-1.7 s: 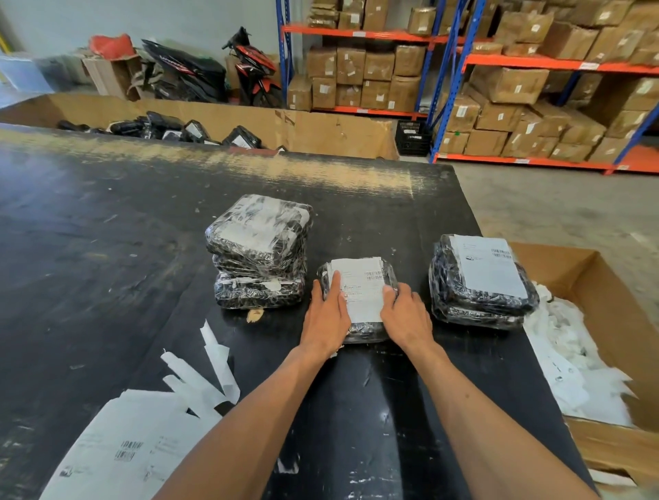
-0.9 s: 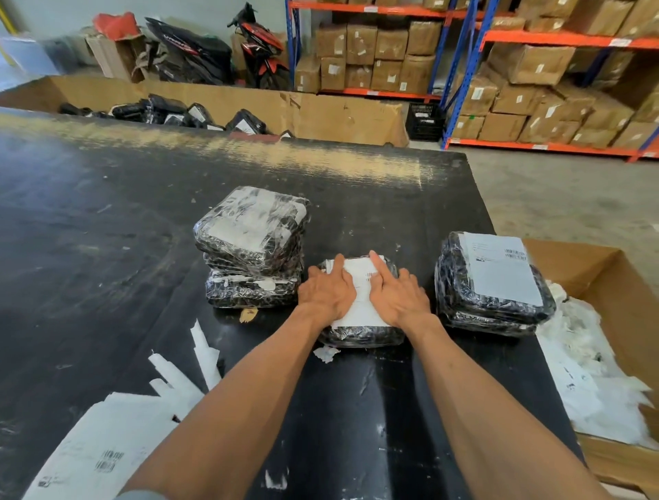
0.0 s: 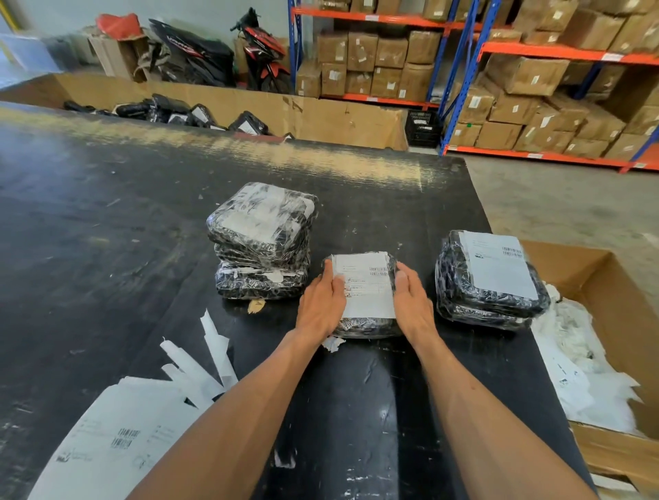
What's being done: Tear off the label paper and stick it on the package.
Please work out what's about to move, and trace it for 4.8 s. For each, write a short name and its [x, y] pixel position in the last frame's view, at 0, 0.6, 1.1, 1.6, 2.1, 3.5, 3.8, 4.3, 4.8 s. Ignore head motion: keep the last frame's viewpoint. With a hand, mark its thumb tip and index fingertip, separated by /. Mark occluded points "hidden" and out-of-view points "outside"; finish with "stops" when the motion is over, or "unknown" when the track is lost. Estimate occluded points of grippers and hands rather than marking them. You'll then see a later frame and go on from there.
black plastic-wrapped package: [362, 295] [363, 295] [362, 297] [451, 223] [497, 240] [508, 251] stops
white shipping label: [144, 433] [144, 433] [144, 433] [144, 433] [144, 433] [144, 433] [144, 433] [172, 461] [156, 438]
left hand: [340, 274]/[327, 259] [344, 264]/[345, 249] [351, 280]/[340, 257] [439, 201]/[424, 178] [487, 218]/[472, 203] [181, 344]/[188, 317] [133, 423]/[140, 387] [147, 452]/[145, 413] [112, 437]/[124, 374]
right hand: [396, 273]/[396, 263] [378, 261]/[373, 247] [368, 284]/[387, 261] [464, 208]/[485, 185] [512, 227]/[524, 212] [236, 347]/[255, 335] [181, 415]/[213, 420] [188, 451]/[213, 444] [186, 408]/[213, 404]

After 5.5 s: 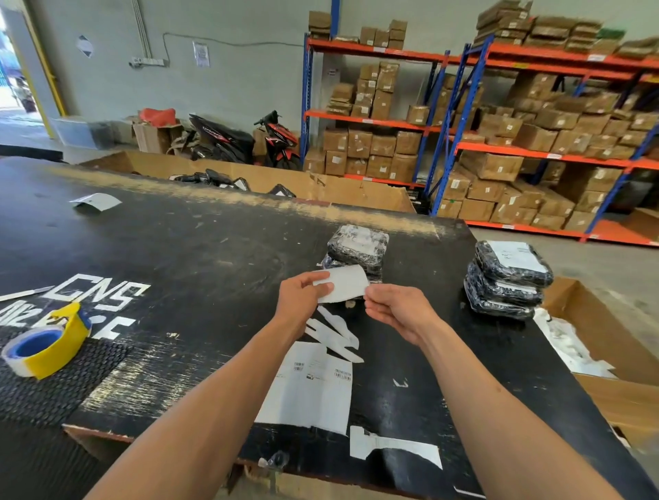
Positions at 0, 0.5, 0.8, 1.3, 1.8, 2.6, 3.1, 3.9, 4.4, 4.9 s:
white shipping label: [342, 283] [361, 309] [366, 314] [362, 313] [370, 298] [369, 267] [323, 254] [307, 238] [377, 221] [368, 224]
white label backing paper: hidden hidden hidden hidden hidden [375, 277] [388, 286] hidden hidden hidden
left hand: [332, 287]/[331, 275] [356, 287]/[356, 280] [351, 283]/[357, 286] [351, 286]/[354, 287] [365, 276]/[367, 278] [333, 260]/[336, 271] [279, 246]/[286, 252] [292, 223]/[297, 229] [379, 238]/[375, 234] [354, 226]/[348, 210]
right hand: [365, 292]/[364, 292] [364, 283]/[358, 288] [364, 281]/[356, 287] [362, 275]/[352, 288] [367, 273]/[360, 282] [396, 280]/[397, 293] [420, 293]/[429, 307] [352, 278]/[349, 288] [381, 224]/[377, 225] [377, 233]/[374, 231]

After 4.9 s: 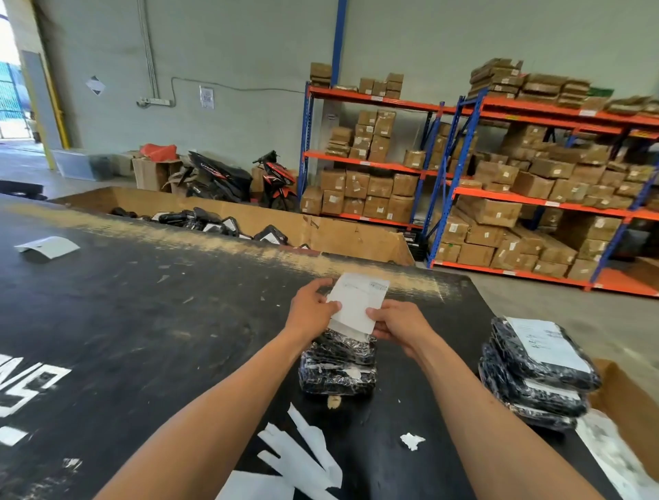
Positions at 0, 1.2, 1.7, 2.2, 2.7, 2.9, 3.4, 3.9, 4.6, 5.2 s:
black plastic-wrapped package: [342, 328] [342, 328] [342, 328] [342, 328] [342, 328] [346, 321] [349, 320] [358, 303] [447, 371] [455, 374]
white shipping label: [356, 303] [353, 309] [348, 312] [347, 315] [350, 318] [350, 316] [349, 314] [361, 297] [447, 365] [454, 367]
left hand: [339, 303]/[332, 281] [333, 320]/[337, 300] [331, 319]/[326, 305] [340, 302]/[336, 298] [338, 298]/[336, 289] [340, 305]/[340, 293] [337, 308]/[335, 296] [347, 284]/[344, 270] [430, 357]/[423, 342] [439, 365]/[427, 350]
right hand: [368, 313]/[365, 309] [360, 322]/[375, 307] [349, 312]/[350, 300] [364, 304]/[364, 294] [370, 307]/[377, 298] [375, 306]/[380, 294] [364, 313]/[372, 299] [382, 302]/[388, 289] [468, 365]/[467, 363] [468, 381]/[468, 372]

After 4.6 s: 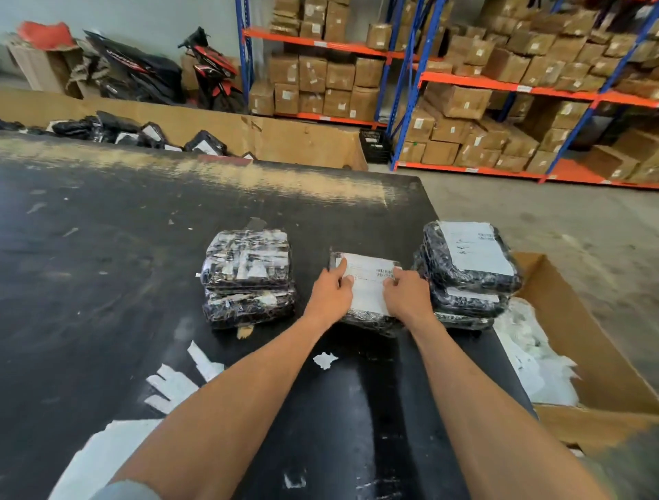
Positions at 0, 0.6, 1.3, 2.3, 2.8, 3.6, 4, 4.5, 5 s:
black plastic-wrapped package: [367, 291] [380, 290] stops
white shipping label: [368, 283] [379, 284] [384, 288] stops
white shipping label: [113, 454] [113, 454] [113, 454] [150, 484] [167, 368] [227, 318] [243, 310] [222, 286] [144, 252]
white label backing paper: hidden hidden hidden hidden hidden hidden hidden [238, 308] [215, 294]
left hand: [349, 277]/[346, 260] [364, 282]/[356, 266] [239, 334]/[238, 325] [128, 486]/[113, 468] [155, 354]/[140, 343] [213, 268]/[225, 265] [220, 247]/[224, 274] [190, 233]/[200, 256] [73, 205]/[84, 238]
right hand: [390, 282]/[393, 278] [393, 296]/[396, 285] [290, 317]/[299, 321] [185, 481]/[196, 465] [209, 394]/[213, 389] [227, 264]/[234, 251] [240, 249]/[245, 243] [240, 272]/[243, 263] [261, 317]/[256, 320]

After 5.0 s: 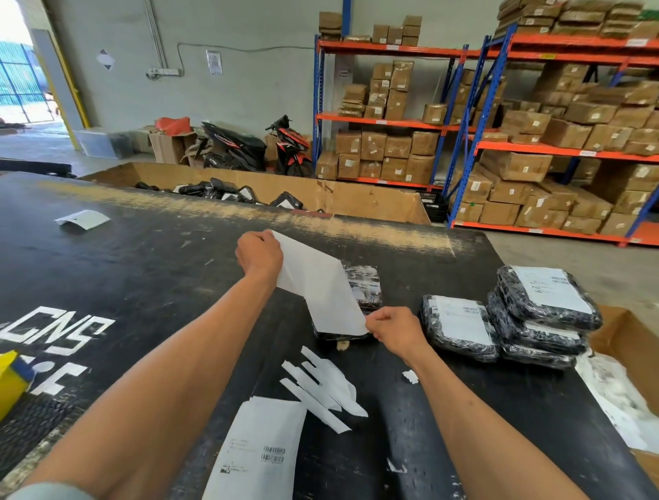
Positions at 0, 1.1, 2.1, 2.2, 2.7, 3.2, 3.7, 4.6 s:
white shipping label: [299, 266] [348, 264] [352, 268] [352, 270] [352, 274] [350, 286] [350, 280] [350, 287]
left hand: [264, 233]/[273, 253] [372, 283]/[371, 280] [332, 268]/[333, 258] [332, 268]/[333, 260] [330, 273]/[332, 264] [342, 287]/[338, 274] [340, 276]/[338, 264] [339, 265]/[332, 263]
right hand: [368, 325]/[365, 326] [363, 266]/[362, 269] [369, 277]/[369, 268] [368, 278]/[369, 270] [369, 282]/[368, 275] [361, 286]/[365, 270] [362, 278]/[364, 268] [362, 267]/[365, 261]

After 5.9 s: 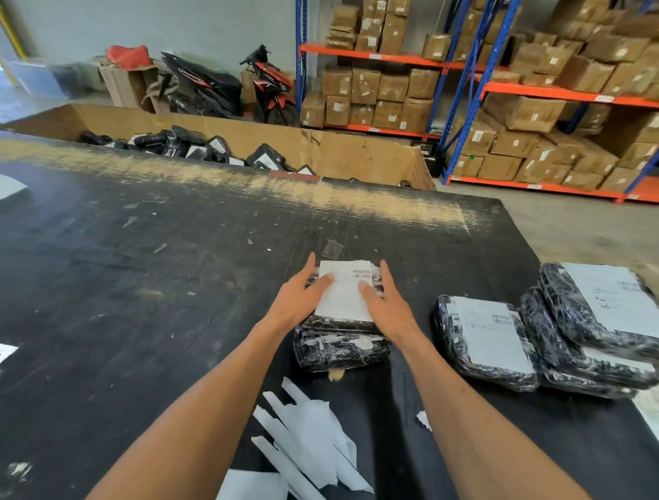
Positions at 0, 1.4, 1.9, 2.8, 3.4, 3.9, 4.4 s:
black plastic-wrapped package: [345, 298] [503, 319] [509, 326] [515, 365] stops
white shipping label: [345, 290] [514, 311] [518, 319] [522, 357] stops
white shipping label: [252, 487] [252, 487] [252, 487] [252, 487] outside [263, 479] [274, 422]
left hand: [333, 273]/[315, 251] [486, 303]/[462, 282] [488, 310]/[464, 287] outside/[223, 476] outside outside/[249, 460] [268, 421]/[265, 385]
right hand: [362, 279]/[383, 258] [512, 311]/[521, 304] [514, 324]/[516, 307] outside outside [312, 436]/[320, 442] [318, 456]/[318, 446]

